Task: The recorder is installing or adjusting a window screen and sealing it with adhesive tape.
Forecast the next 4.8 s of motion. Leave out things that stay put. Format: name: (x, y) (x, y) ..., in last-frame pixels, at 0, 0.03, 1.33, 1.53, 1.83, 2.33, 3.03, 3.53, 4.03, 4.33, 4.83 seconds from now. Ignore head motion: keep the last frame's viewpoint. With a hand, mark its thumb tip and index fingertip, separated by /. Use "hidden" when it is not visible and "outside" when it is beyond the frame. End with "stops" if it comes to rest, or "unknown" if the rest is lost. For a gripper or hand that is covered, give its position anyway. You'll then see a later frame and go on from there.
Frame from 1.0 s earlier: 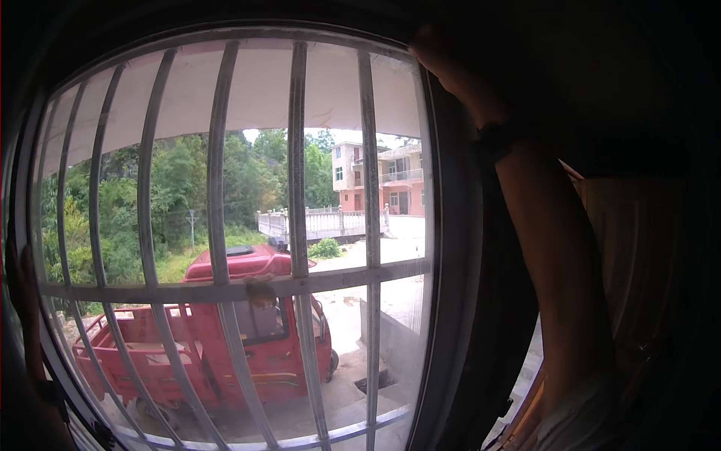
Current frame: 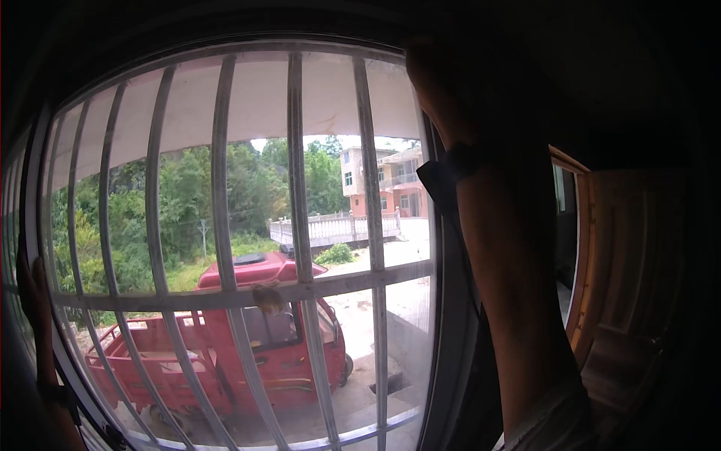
metal-framed window screen: (231, 248) (232, 247) (229, 249) (228, 250) (230, 249) (229, 249) (231, 248) (232, 250) (255, 246) (274, 241) (275, 238)
left hand: (34, 263)/(21, 249) (34, 263)/(22, 249) (34, 263)/(21, 247) (34, 263)/(21, 247) (35, 261)/(22, 245) (32, 264)/(20, 247) (33, 263)/(21, 246) (44, 234)/(32, 203) (394, 40)/(392, 30) (395, 46)/(399, 39) (397, 45)/(399, 38)
right hand: (420, 51)/(425, 45) (421, 52)/(424, 46) (408, 45)/(413, 31) (419, 51)/(423, 36) (418, 57)/(421, 41) (414, 53)/(416, 37) (414, 48)/(416, 31) (419, 74)/(413, 53) (414, 137)/(406, 116) (420, 141)/(415, 125) (417, 141)/(418, 138)

